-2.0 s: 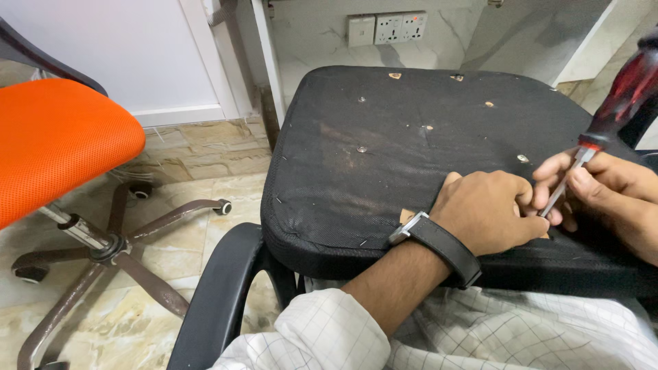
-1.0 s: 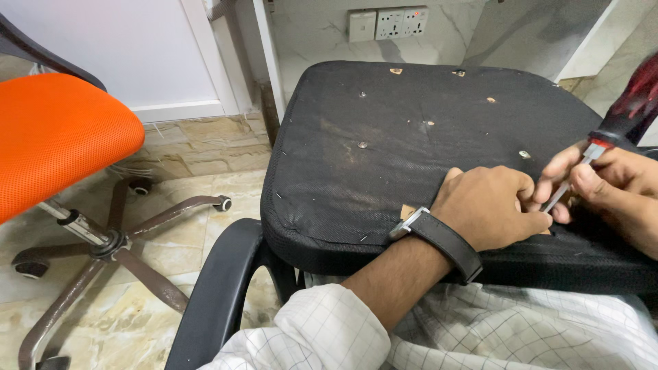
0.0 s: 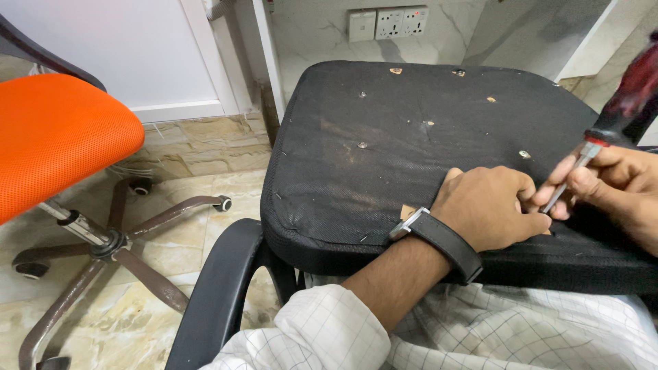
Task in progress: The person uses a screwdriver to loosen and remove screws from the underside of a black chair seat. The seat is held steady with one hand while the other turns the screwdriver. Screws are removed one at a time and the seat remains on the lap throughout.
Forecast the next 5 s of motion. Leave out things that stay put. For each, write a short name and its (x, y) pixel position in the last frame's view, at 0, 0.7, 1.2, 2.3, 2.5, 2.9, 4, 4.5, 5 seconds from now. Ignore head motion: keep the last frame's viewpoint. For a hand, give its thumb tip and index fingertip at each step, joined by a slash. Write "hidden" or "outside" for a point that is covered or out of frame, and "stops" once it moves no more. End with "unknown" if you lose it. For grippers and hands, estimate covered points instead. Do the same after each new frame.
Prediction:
red and black screwdriver: (600, 135) (600, 135) (581, 134) (587, 143) (577, 140) (581, 139) (610, 138) (606, 146) (599, 146)
left hand: (549, 231)/(524, 220) (549, 231)/(524, 218) (547, 235)/(522, 221) (544, 239)/(520, 231) (545, 239)/(519, 230) (546, 236)/(522, 225) (550, 233)/(524, 226) (550, 236)/(525, 225) (550, 234)/(537, 224)
right hand: (575, 170)/(555, 178) (572, 174)/(560, 175) (576, 169)/(552, 171) (558, 175)/(559, 182) (550, 174)/(550, 180) (552, 165)/(558, 176) (579, 160)/(576, 174) (575, 159)/(572, 180) (576, 163)/(564, 179)

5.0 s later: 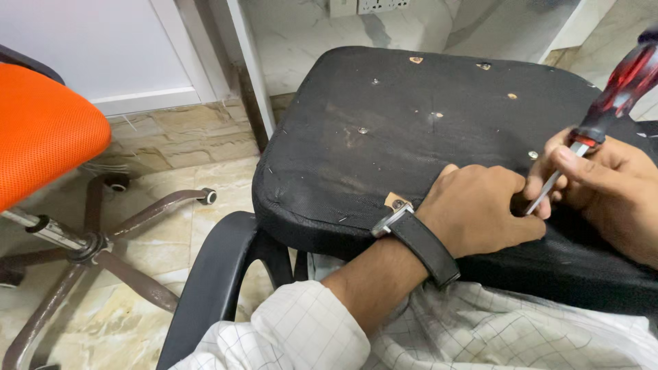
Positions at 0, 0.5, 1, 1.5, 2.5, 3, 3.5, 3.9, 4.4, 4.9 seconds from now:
red and black screwdriver: (589, 135) (580, 135) (571, 134) (583, 123) (569, 122) (571, 119) (575, 125) (577, 128) (584, 128) (557, 132)
left hand: (539, 227)/(527, 217) (535, 225)/(528, 215) (531, 223)/(530, 215) (528, 229)/(506, 213) (524, 225)/(502, 209) (526, 223)/(503, 206) (525, 225)/(503, 206) (524, 224)/(499, 206) (521, 220)/(502, 206) (515, 215)/(495, 204)
right hand: (566, 152)/(554, 168) (557, 148)/(538, 161) (554, 148)/(534, 164) (557, 140)/(535, 150) (550, 159)/(524, 167) (553, 163)/(530, 173) (551, 164)/(520, 180) (554, 164)/(517, 173) (552, 166)/(517, 177) (538, 176)/(509, 183)

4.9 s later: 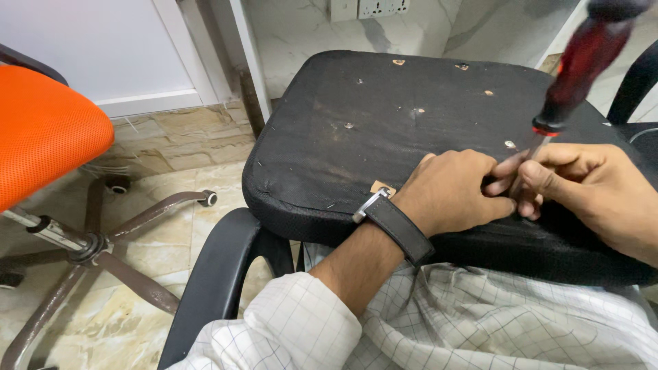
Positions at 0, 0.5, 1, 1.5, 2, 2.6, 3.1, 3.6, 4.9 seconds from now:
red and black screwdriver: (548, 123) (544, 112) (546, 111) (545, 113) (560, 112) (574, 114) (571, 116) (562, 111) (564, 112)
right hand: (530, 166)/(502, 175) (533, 159)/(505, 160) (529, 158)/(505, 164) (526, 163)/(516, 169) (534, 154)/(518, 160) (543, 149)/(530, 161) (542, 148)/(519, 157) (550, 138)/(521, 158) (549, 137)/(521, 153)

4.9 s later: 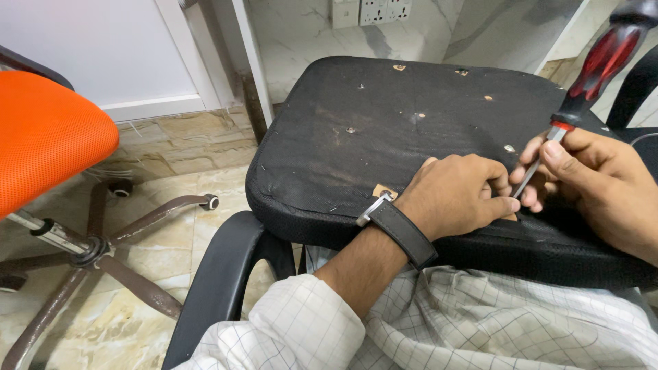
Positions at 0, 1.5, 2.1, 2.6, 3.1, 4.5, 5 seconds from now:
right hand: (550, 143)/(523, 159) (546, 153)/(528, 165) (544, 159)/(521, 159) (546, 159)/(519, 161) (548, 154)/(517, 160) (542, 157)/(510, 163) (550, 147)/(512, 157)

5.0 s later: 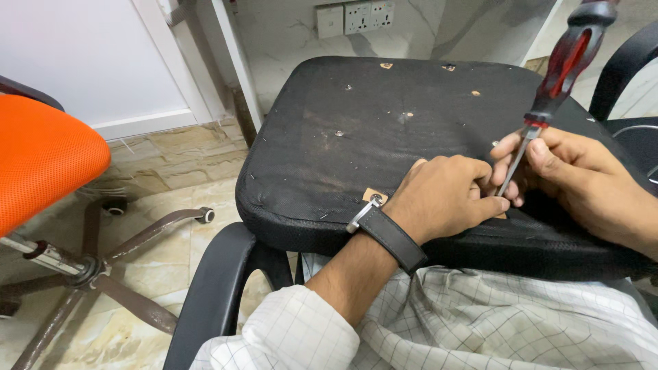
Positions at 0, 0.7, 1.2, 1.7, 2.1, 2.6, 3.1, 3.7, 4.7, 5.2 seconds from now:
red and black screwdriver: (538, 117) (531, 117) (536, 118) (528, 119) (545, 123) (553, 123) (542, 117) (532, 118) (526, 121) (538, 125)
left hand: (507, 208)/(475, 204) (508, 208)/(479, 202) (507, 210)/(485, 196) (507, 211)/(481, 201) (506, 212)/(484, 198) (506, 212)/(485, 199) (504, 210)/(480, 205) (504, 210)/(491, 201) (503, 211)/(478, 206) (504, 212)/(476, 207)
right hand: (532, 142)/(497, 155) (523, 156)/(496, 160) (528, 152)/(496, 161) (525, 153)/(494, 163) (515, 163)/(507, 172) (514, 161)/(504, 176) (528, 142)/(488, 156) (528, 141)/(490, 163) (510, 158)/(501, 168) (511, 164)/(499, 173)

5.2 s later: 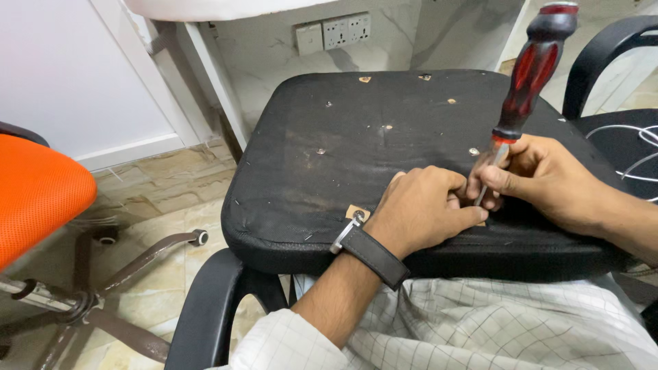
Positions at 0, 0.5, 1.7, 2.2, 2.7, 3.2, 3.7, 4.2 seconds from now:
red and black screwdriver: (507, 133) (497, 129) (489, 126) (493, 126) (492, 121) (493, 121) (496, 120) (508, 122)
right hand: (486, 171)/(476, 181) (491, 162)/(472, 174) (492, 150)/(468, 172) (488, 149)/(472, 171) (500, 147)/(474, 170) (498, 145)/(476, 167) (485, 158)/(472, 166) (491, 160)/(476, 166)

